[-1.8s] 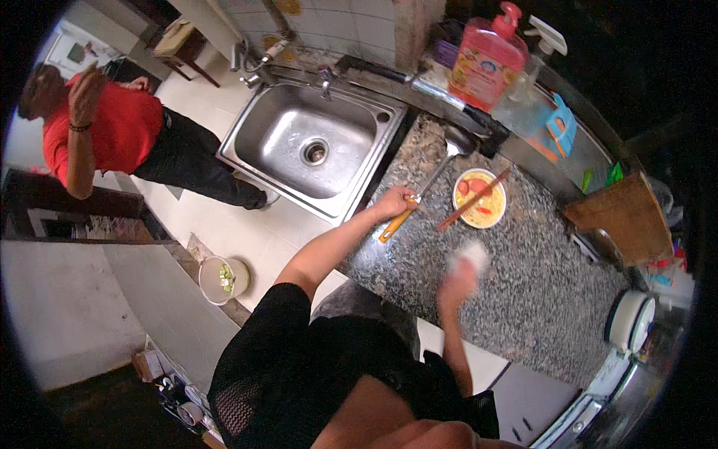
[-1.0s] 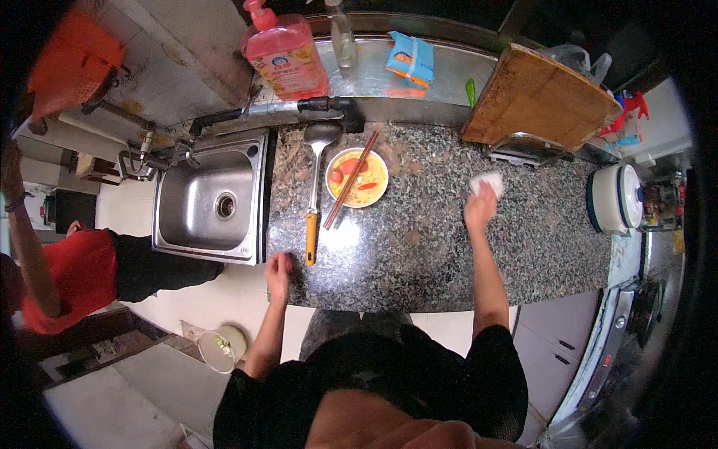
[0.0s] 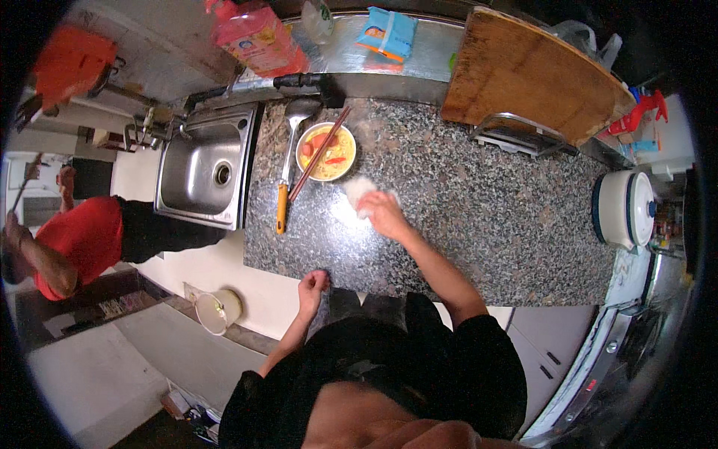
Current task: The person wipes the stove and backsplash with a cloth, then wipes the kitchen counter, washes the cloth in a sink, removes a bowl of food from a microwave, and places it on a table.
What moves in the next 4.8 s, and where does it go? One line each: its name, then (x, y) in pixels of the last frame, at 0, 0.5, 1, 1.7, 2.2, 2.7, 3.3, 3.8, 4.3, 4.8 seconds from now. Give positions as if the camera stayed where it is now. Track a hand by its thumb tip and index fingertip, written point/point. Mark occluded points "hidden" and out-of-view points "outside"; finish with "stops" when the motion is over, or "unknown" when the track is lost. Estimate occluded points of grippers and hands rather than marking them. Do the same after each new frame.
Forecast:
white cleaning cloth: (360, 193) (499, 192) (434, 198) (260, 245) (476, 262) (526, 259) (484, 186) (301, 266) (250, 226) (248, 139)
left hand: (323, 275)/(326, 276) (379, 239)/(376, 232) (332, 266)/(332, 261) (225, 212)/(229, 218) (286, 243)/(294, 254) (378, 257)/(385, 268) (348, 289)/(361, 294) (267, 323)/(279, 322) (241, 330)/(252, 328) (216, 303)/(227, 301)
right hand: (373, 214)/(363, 209) (501, 208)/(502, 182) (437, 219)/(436, 197) (265, 262)/(257, 250) (461, 276)/(469, 266) (522, 274)/(525, 266) (480, 200)/(486, 183) (323, 278)/(302, 267) (256, 229)/(245, 222) (249, 140)/(247, 134)

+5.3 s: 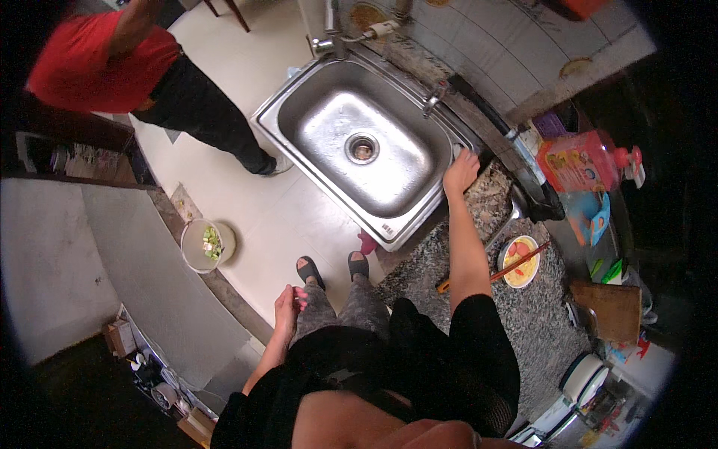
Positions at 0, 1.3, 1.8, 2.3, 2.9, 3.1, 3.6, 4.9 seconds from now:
white cleaning cloth: (458, 152) (270, 113) (321, 76) (292, 138) (351, 128) (359, 124) (345, 142) (343, 142)
left hand: (288, 286)/(301, 292) (208, 204)/(219, 208) (219, 182)/(230, 189) (240, 118)/(246, 126) (320, 56)/(321, 56) (312, 87)/(306, 72) (351, 138)/(358, 145) (354, 136)/(362, 147)
right hand: (459, 161)/(465, 153) (271, 122)/(270, 110) (314, 79)/(328, 71) (291, 153)/(288, 148) (366, 128)/(367, 123) (372, 127)/(370, 124) (341, 135)/(342, 138) (323, 130)/(330, 133)

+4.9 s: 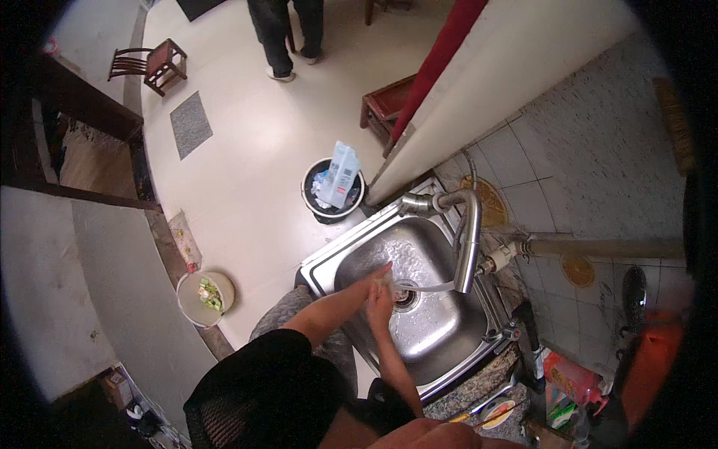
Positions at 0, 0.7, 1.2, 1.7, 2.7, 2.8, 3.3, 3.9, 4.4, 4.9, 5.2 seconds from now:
white cleaning cloth: (388, 285) (382, 270) (391, 289) (381, 292) (384, 290) (382, 279) (383, 284) (372, 288) (360, 275) (410, 334) (378, 264)
left hand: (398, 274)/(400, 282) (388, 279)/(392, 274) (388, 279)/(393, 288) (394, 283)/(394, 284) (389, 282)/(390, 279) (385, 275)/(383, 268) (384, 266)/(391, 277) (374, 271)/(382, 278) (366, 270)/(367, 265) stops
right hand: (377, 283)/(380, 280) (390, 288)/(387, 285) (394, 285)/(393, 282) (383, 275)/(384, 279) (395, 280)/(387, 274) (397, 277)/(391, 273) (364, 284)/(367, 290) (369, 284)/(372, 280) (354, 284)/(356, 274) (401, 323)/(412, 322) (364, 268)/(373, 257)

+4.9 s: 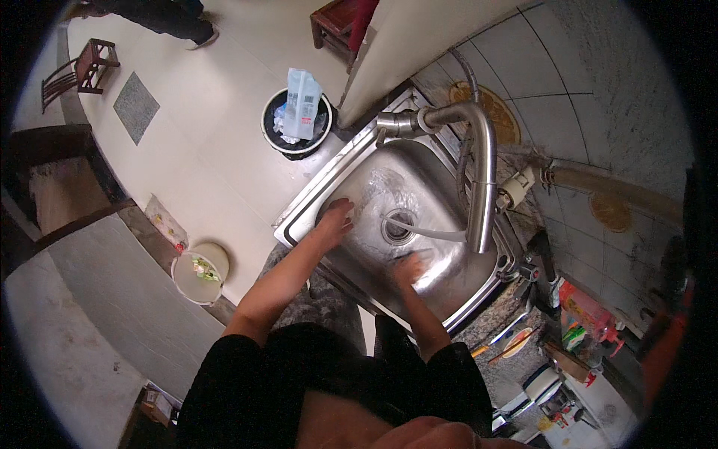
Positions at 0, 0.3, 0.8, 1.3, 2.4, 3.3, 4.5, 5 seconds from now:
white cleaning cloth: (413, 265) (365, 195) (376, 221) hidden (382, 218) (373, 204) (413, 251) (422, 248)
left hand: (350, 205)/(347, 199) (348, 203)/(347, 199) (373, 200)/(380, 211) (394, 204)/(394, 205) (372, 198)/(383, 210) (386, 156)/(390, 157) (417, 231)/(424, 242) (432, 263)/(428, 264)
right hand: (402, 254)/(413, 251) (350, 203)/(357, 188) (373, 225)/(376, 215) (385, 204)/(377, 196) (358, 226)/(363, 223) (390, 188)/(385, 186) (426, 218)/(411, 219) (428, 223)/(420, 232)

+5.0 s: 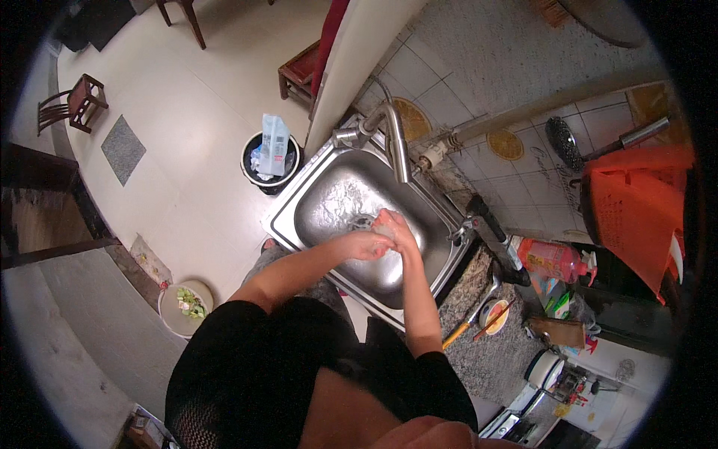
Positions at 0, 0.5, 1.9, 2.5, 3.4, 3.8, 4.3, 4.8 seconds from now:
white cleaning cloth: (383, 232) (398, 238) (382, 232) (413, 266) (392, 235) (407, 240) (392, 236) (445, 156)
left hand: (392, 242)/(390, 246) (397, 249)/(399, 255) (391, 231)/(386, 207) (411, 272)/(417, 258) (408, 215)/(423, 224) (412, 249)/(412, 214) (407, 221)/(405, 223) (421, 147)/(402, 111)
right hand: (383, 211)/(379, 221) (415, 229)/(404, 218) (380, 253)/(391, 238) (411, 243)/(409, 236) (423, 206)/(432, 198) (405, 209)/(412, 207) (396, 213)/(400, 205) (416, 149)/(421, 134)

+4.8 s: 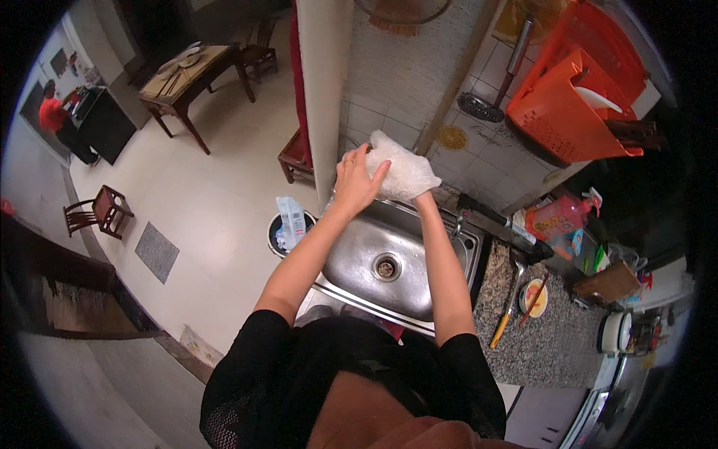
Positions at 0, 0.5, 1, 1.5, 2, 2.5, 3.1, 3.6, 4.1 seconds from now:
white cleaning cloth: (402, 169) (358, 181) (358, 181) hidden hidden hidden hidden hidden hidden
left hand: (380, 170)/(359, 151) (281, 292)/(272, 288) (238, 332)/(245, 337) (188, 257)/(190, 272) (197, 142)/(195, 157) (230, 106)/(233, 108) (272, 56)/(268, 60) (300, 28)/(297, 32) (316, 21)/(315, 24)
right hand: (384, 176)/(385, 164) (372, 275)/(374, 276) (262, 268)/(266, 267) (281, 231)/(287, 234) (258, 125)/(260, 130) (305, 124)/(303, 127) (327, 45)/(327, 47) (340, 50)/(338, 51) (361, 20)/(361, 21)

